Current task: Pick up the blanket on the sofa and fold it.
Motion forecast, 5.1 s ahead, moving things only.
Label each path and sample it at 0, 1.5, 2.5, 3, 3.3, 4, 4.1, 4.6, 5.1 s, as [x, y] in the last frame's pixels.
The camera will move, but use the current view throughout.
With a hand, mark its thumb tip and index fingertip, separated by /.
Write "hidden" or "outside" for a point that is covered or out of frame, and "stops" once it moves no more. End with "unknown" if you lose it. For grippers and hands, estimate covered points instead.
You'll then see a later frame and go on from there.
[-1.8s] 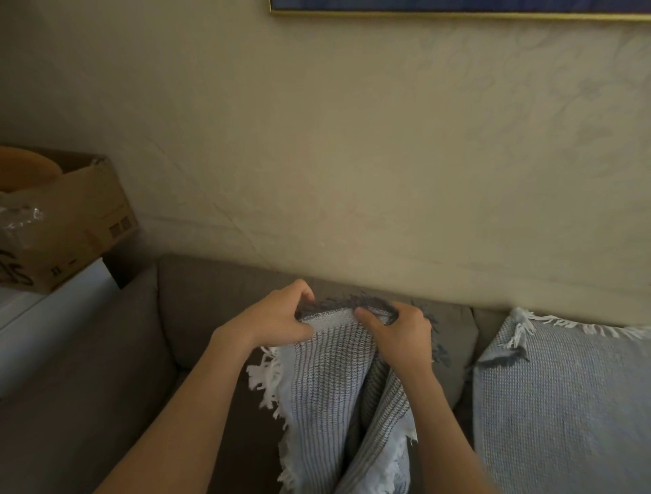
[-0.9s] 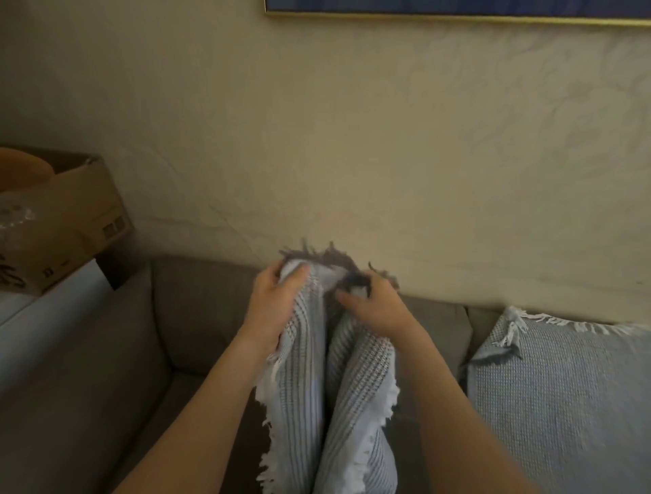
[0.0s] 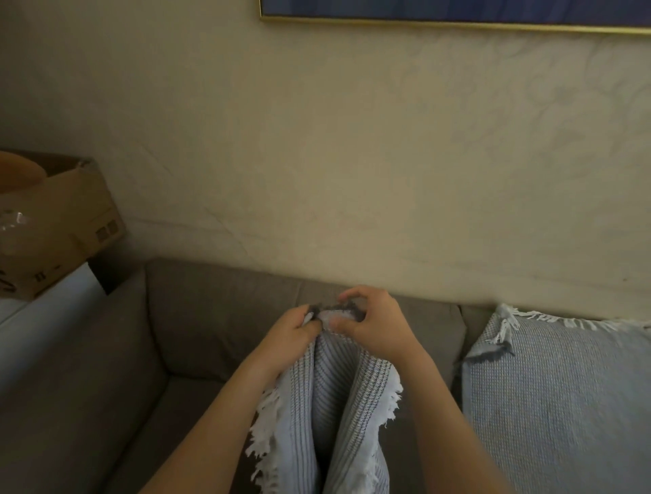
gray woven blanket with fringe: [328, 402] [334, 414] [323, 432] [319, 437] [322, 444] [325, 443] [326, 443] [326, 425] [354, 385]
left hand: [321, 318]/[335, 318] [287, 333]/[268, 340] [330, 339]/[333, 333] [332, 340]/[334, 335] [333, 329]/[330, 335] [331, 327]/[339, 320] [333, 330]/[340, 322] [323, 337]/[345, 335] [342, 332]/[356, 336]
right hand: [330, 318]/[339, 302] [393, 301]/[389, 316] [336, 332]/[343, 355] [348, 350]/[347, 363] [344, 347]/[338, 356] [322, 352]/[334, 356] [320, 356]/[332, 355] [346, 333]/[331, 325] [398, 258]/[383, 248]

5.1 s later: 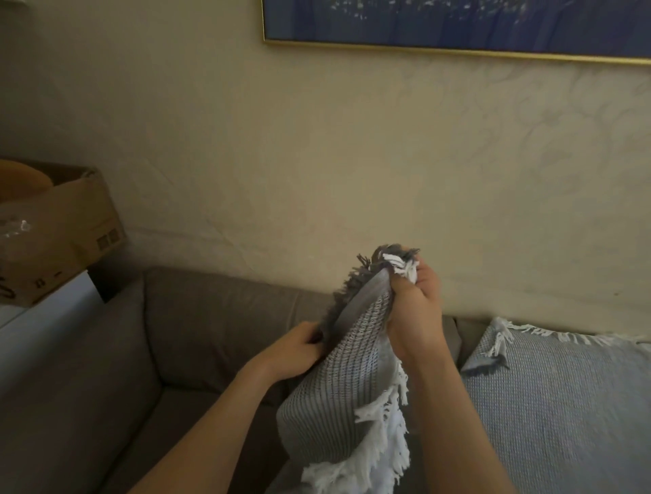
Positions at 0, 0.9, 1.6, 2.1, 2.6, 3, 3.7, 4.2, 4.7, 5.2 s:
gray woven blanket with fringe: [346, 392] [312, 374] [342, 403] [315, 406] [301, 401] [327, 412] [347, 384] [313, 358] [308, 339] [310, 366]
left hand: [335, 341]/[349, 345] [324, 312]/[298, 289] [303, 345]/[296, 351] [331, 321]/[339, 310] [336, 312]/[336, 323] [322, 335]/[315, 331] [296, 304]/[298, 313] [277, 237]/[289, 231] [254, 229]/[275, 214] [283, 248]/[272, 236]
right hand: [389, 269]/[374, 260] [366, 300]/[377, 300] [374, 312]/[359, 295] [383, 338]/[375, 311] [367, 330]/[364, 331] [350, 333]/[361, 341] [412, 291]/[404, 304] [358, 352]/[364, 315] [346, 341]/[355, 323] [367, 325]/[389, 334]

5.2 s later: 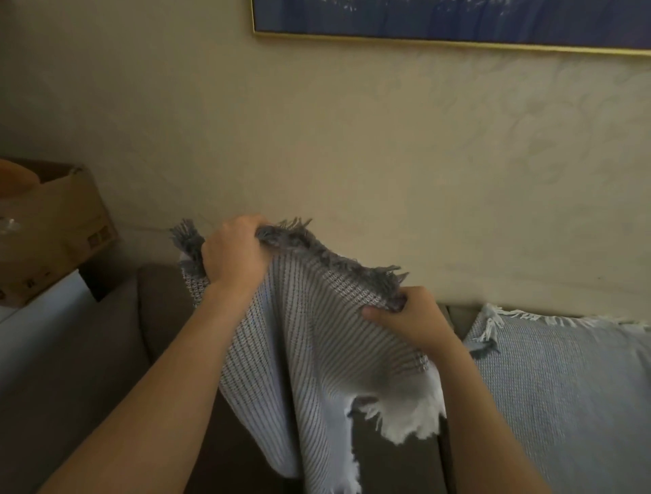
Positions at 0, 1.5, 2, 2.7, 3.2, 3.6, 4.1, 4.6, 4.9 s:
gray woven blanket with fringe: [310, 351] [342, 388] [320, 365] [293, 347] [299, 358] [304, 354] [305, 354] [304, 375] [303, 375]
left hand: [280, 238]/[269, 227] [314, 309]/[320, 302] [272, 249]/[289, 244] [260, 214]/[270, 225] [287, 239]/[298, 244] [283, 250]/[294, 247] [280, 248]/[280, 260] [265, 295]/[261, 282] [271, 275]/[270, 273]
right hand: [364, 310]/[386, 318] [366, 305]/[360, 308] [378, 299]/[366, 268] [283, 298]/[337, 308] [312, 301]/[330, 304] [337, 310]/[348, 308] [359, 307]/[370, 310] [343, 320]/[339, 320] [341, 330]/[343, 334]

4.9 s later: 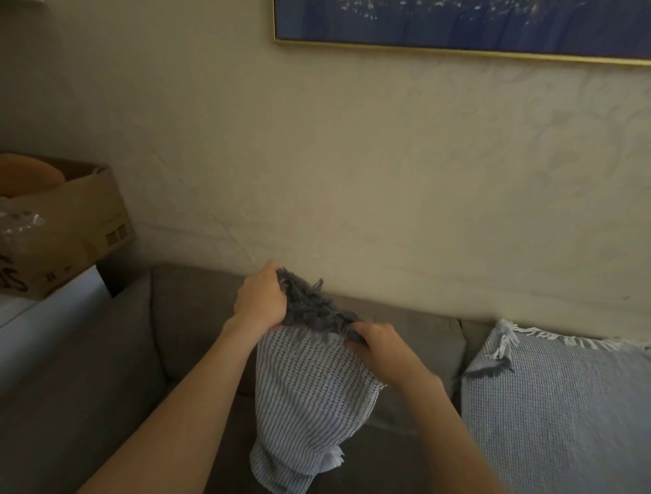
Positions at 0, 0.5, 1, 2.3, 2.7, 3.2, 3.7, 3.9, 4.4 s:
gray woven blanket with fringe: [308, 385] [308, 327] [306, 330] [297, 345] [308, 352] [348, 388] [334, 358] [338, 328] [325, 339]
left hand: [280, 281]/[280, 279] [255, 196]/[265, 190] [241, 206]/[250, 203] [227, 218]/[244, 231] [258, 234]/[242, 220] [380, 358]/[349, 293] [331, 317]/[333, 312] [316, 337]/[323, 334] [288, 311]/[295, 293]
right hand: [349, 341]/[351, 344] [382, 254]/[375, 246] [338, 260]/[351, 260] [338, 298]/[355, 310] [334, 276]/[336, 280] [365, 254]/[367, 257] [361, 237]/[365, 244] [380, 228]/[383, 238] [411, 292]/[429, 255]

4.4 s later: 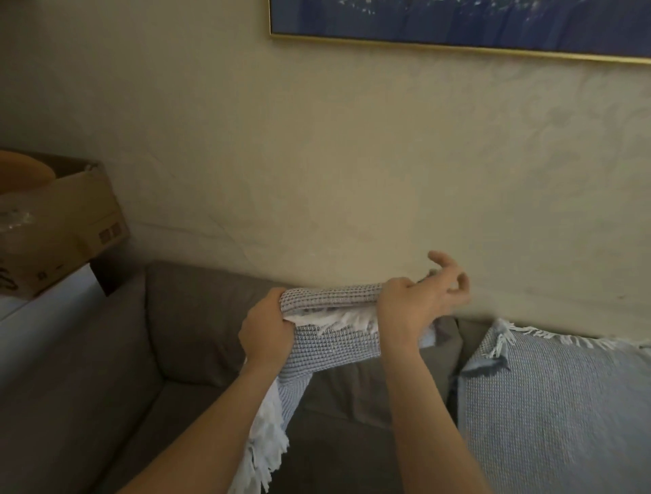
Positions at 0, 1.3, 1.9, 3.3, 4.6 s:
gray woven blanket with fringe: [320, 341] [319, 370] [312, 387] [299, 401] [305, 366]
left hand: [283, 313]/[290, 294] [285, 345]/[302, 327] [309, 347]/[320, 327] [293, 319]/[300, 308] [282, 288]/[280, 278]
right hand: [407, 294]/[426, 257] [347, 297]/[333, 282] [394, 307]/[382, 291] [302, 358]/[299, 330] [320, 393]/[315, 384]

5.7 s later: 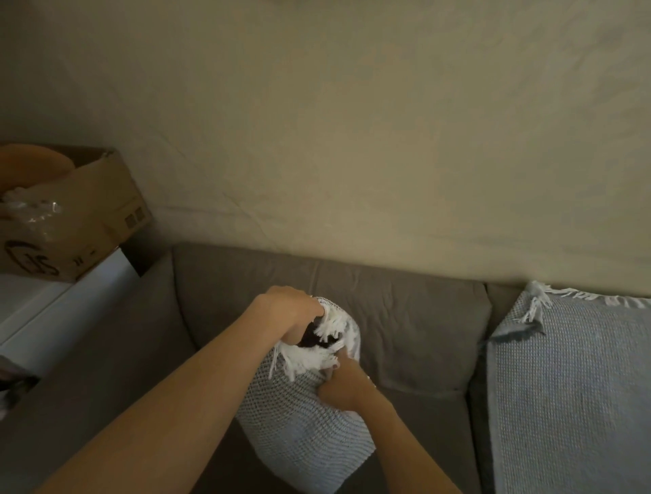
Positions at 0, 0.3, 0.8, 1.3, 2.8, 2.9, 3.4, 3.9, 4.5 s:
gray woven blanket with fringe: [305, 402] [336, 390] [328, 398] [372, 394] [328, 370] [329, 373] [366, 399] [354, 408] [360, 391]
left hand: [286, 330]/[312, 320] [299, 334]/[341, 319] [306, 321]/[347, 333] [303, 337]/[291, 312] [306, 333]/[315, 328] [304, 351]/[312, 329] [291, 368]/[292, 368] [309, 390]/[325, 365] [327, 373]/[352, 345]
right hand: [315, 388]/[319, 352] [344, 367]/[344, 350] [350, 373]/[336, 356] [344, 353]/[346, 348] [357, 375]/[357, 332] [377, 370]/[375, 352] [392, 338]/[388, 331] [393, 306]/[392, 272] [408, 344]/[394, 363]

